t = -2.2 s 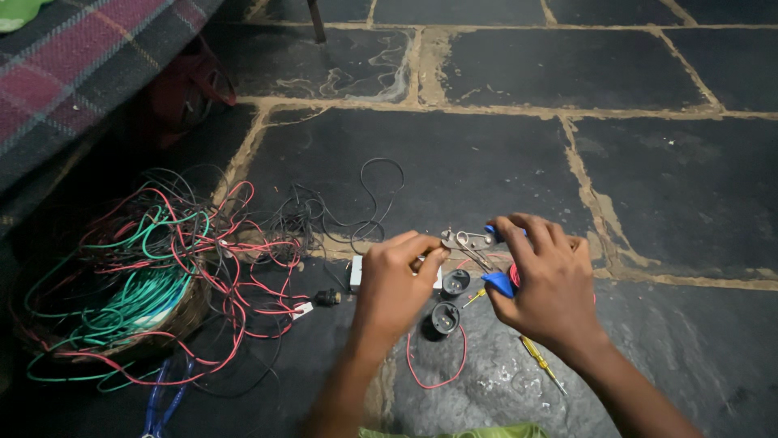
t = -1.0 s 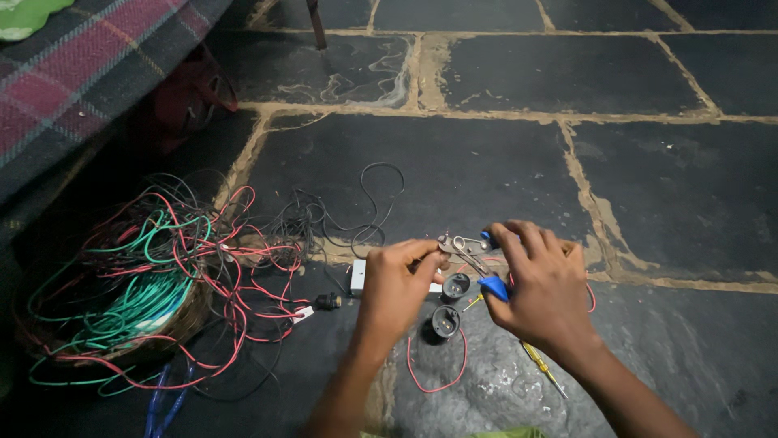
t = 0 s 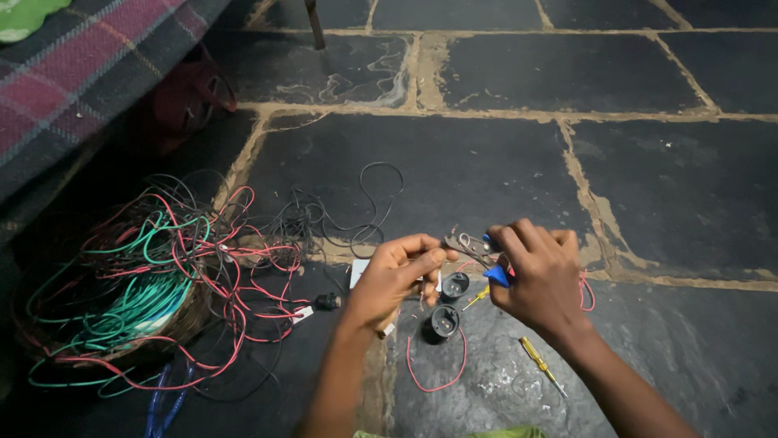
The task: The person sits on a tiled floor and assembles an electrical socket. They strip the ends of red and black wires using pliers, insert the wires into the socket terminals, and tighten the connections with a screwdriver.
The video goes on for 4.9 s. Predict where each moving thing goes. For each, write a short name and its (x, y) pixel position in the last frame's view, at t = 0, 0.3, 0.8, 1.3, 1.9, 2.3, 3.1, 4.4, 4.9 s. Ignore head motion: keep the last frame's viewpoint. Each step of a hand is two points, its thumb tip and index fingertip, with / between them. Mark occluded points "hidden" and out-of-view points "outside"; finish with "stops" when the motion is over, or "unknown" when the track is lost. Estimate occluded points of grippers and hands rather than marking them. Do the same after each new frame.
blue-handled wire stripper: (479, 253) (475, 264) (489, 242) (479, 246) (475, 247) (475, 247) (476, 252) (489, 239) (497, 238)
short black wire piece: (441, 246) (445, 242) (451, 236) (442, 227) (445, 237) (446, 236) (453, 231) (454, 234) (449, 241)
left hand: (443, 251)/(455, 255) (431, 249)/(439, 237) (446, 244)/(446, 238) (435, 238)/(449, 241) (445, 243)/(444, 242) (448, 246)/(444, 244) (450, 244)/(452, 248) (443, 242)/(447, 246) (440, 244)/(442, 252)
right hand: (497, 269)/(490, 236) (479, 301)/(464, 291) (507, 258)/(510, 217) (486, 282)/(456, 237) (489, 281)/(482, 219) (489, 280)/(485, 222) (480, 280)/(482, 237) (489, 272)/(492, 210) (508, 262)/(504, 205)

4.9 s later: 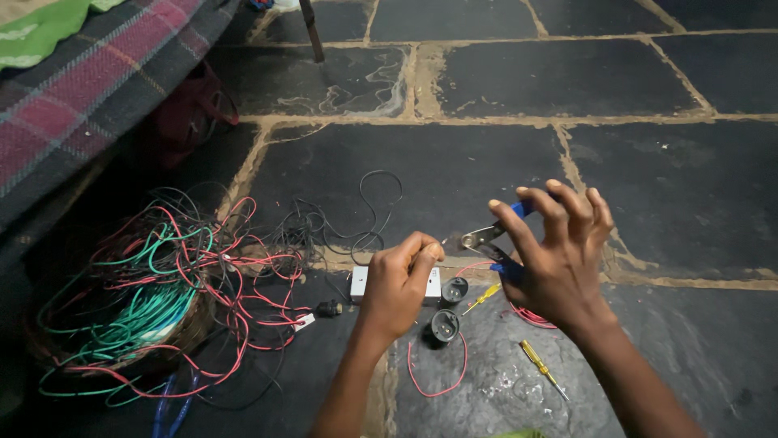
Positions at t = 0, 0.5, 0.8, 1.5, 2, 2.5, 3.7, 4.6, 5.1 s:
blue-handled wire stripper: (489, 240) (485, 243) (489, 244) (483, 262) (478, 323) (475, 356) (486, 346) stops
short black wire piece: (442, 243) (445, 250) (442, 250) (439, 230) (445, 228) (458, 235) (454, 246) (463, 249) (469, 250)
left hand: (433, 246)/(436, 254) (434, 253)/(438, 263) (432, 253)/(434, 262) (428, 242)/(436, 237) (440, 239)/(446, 230) (450, 246)/(457, 240) (447, 249)/(448, 244) (456, 253)/(456, 249) (456, 255)/(462, 249)
right hand: (501, 263)/(494, 208) (487, 247)/(490, 210) (496, 244)/(494, 218) (487, 297)/(458, 244) (480, 302)/(488, 300) (467, 331)/(490, 315) (467, 254)/(464, 247) (468, 254)/(475, 244) (477, 250)/(476, 246)

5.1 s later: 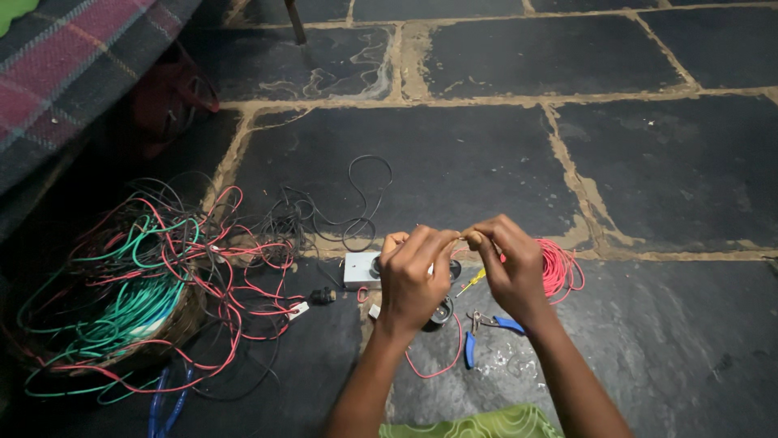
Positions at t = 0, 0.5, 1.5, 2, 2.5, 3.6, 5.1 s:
left hand: (450, 242)/(456, 235) (449, 241)/(453, 236) (448, 241)/(452, 235) (450, 241)/(454, 238) (449, 244)/(451, 239) stops

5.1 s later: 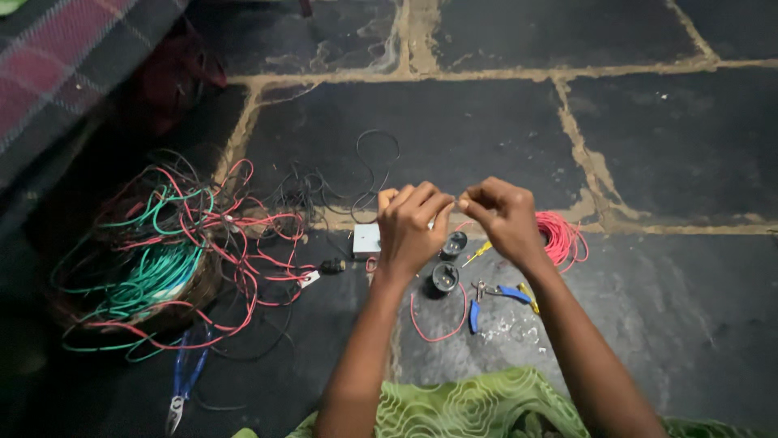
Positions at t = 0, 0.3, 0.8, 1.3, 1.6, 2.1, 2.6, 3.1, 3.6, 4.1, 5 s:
short black wire piece: (456, 201) (447, 201) (443, 192) (454, 184) (489, 184) (488, 186) (486, 189) (484, 192) (484, 191) (486, 190) (486, 184)
round grey bulb socket: (444, 279) (444, 279) (444, 279) (444, 279) (444, 279) (444, 273) (441, 204) (468, 180) (472, 179) (474, 181) (482, 177)
left hand: (450, 205)/(452, 203) (442, 206)/(439, 202) (442, 200)/(444, 199) (454, 190)/(449, 192) (462, 225)/(437, 194) (448, 292)/(436, 254) (458, 223)/(429, 189) (485, 208)/(450, 156) (489, 205)/(458, 155) (492, 208)/(460, 159) (476, 214)/(466, 160)
right hand: (464, 205)/(466, 203) (457, 204)/(454, 201) (451, 189)/(449, 186) (463, 180)/(459, 176) (528, 163)/(528, 156) (533, 177)/(532, 164) (511, 185)/(505, 173) (498, 198)/(501, 188) (499, 198)/(499, 189) (499, 199)/(500, 190) (500, 195)/(500, 182)

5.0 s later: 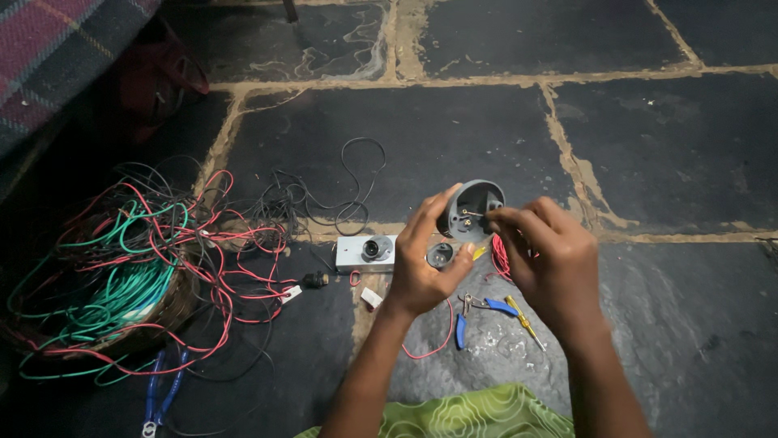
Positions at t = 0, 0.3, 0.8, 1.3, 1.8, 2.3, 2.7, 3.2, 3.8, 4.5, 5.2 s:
short black wire piece: (479, 215) (480, 215) (486, 223) (484, 223) (484, 222) (477, 223) (474, 226) (486, 219) (488, 225) (500, 225) (493, 216)
round grey bulb socket: (474, 211) (475, 210) (473, 209) (477, 211) (478, 209) (477, 211) (482, 213) (474, 210) (478, 211) (485, 218) (493, 223)
left hand: (468, 248)/(456, 188) (470, 248)/(458, 188) (467, 246)/(451, 186) (469, 251)/(455, 187) (475, 247)/(457, 188) (470, 249)/(455, 188) (475, 251)/(461, 188) (466, 246)/(449, 185) (467, 246)/(453, 182) (475, 252)/(463, 190) (484, 261)/(471, 199)
right hand: (494, 228)/(494, 214) (491, 224)/(494, 213) (503, 228)/(503, 214) (500, 225)/(503, 215) (501, 223)/(504, 210) (493, 226)/(495, 212) (485, 236)/(483, 217) (547, 239)/(510, 210) (532, 248)/(511, 222) (525, 227)/(520, 211) (519, 239)/(502, 214)

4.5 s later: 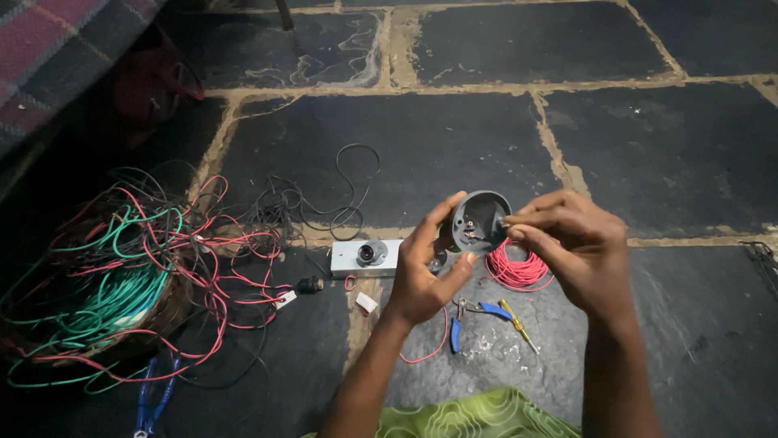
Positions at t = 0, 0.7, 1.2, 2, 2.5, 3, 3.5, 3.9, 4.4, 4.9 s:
short black wire piece: (494, 229) (486, 220) (482, 227) (480, 236) (470, 207) (447, 228) (444, 231) (441, 234) stops
round grey bulb socket: (479, 221) (486, 226) (485, 226) (484, 228) (462, 213) (435, 226) (428, 234) (429, 240) stops
left hand: (470, 255)/(458, 194) (478, 265)/(465, 203) (478, 262)/(464, 202) (478, 267)/(465, 206) (455, 241)/(437, 191) (448, 245)/(444, 230) (436, 236)/(438, 230) (445, 244)/(443, 239) (442, 242)/(438, 234) (446, 248)/(440, 241)
right hand: (518, 230)/(513, 215) (512, 243)/(495, 218) (498, 241)/(494, 221) (489, 246)/(490, 230) (481, 213)/(480, 208) (455, 226)/(450, 225) (450, 232)/(446, 220) (452, 237)/(445, 223) (447, 234)/(455, 234) (453, 247)/(443, 234)

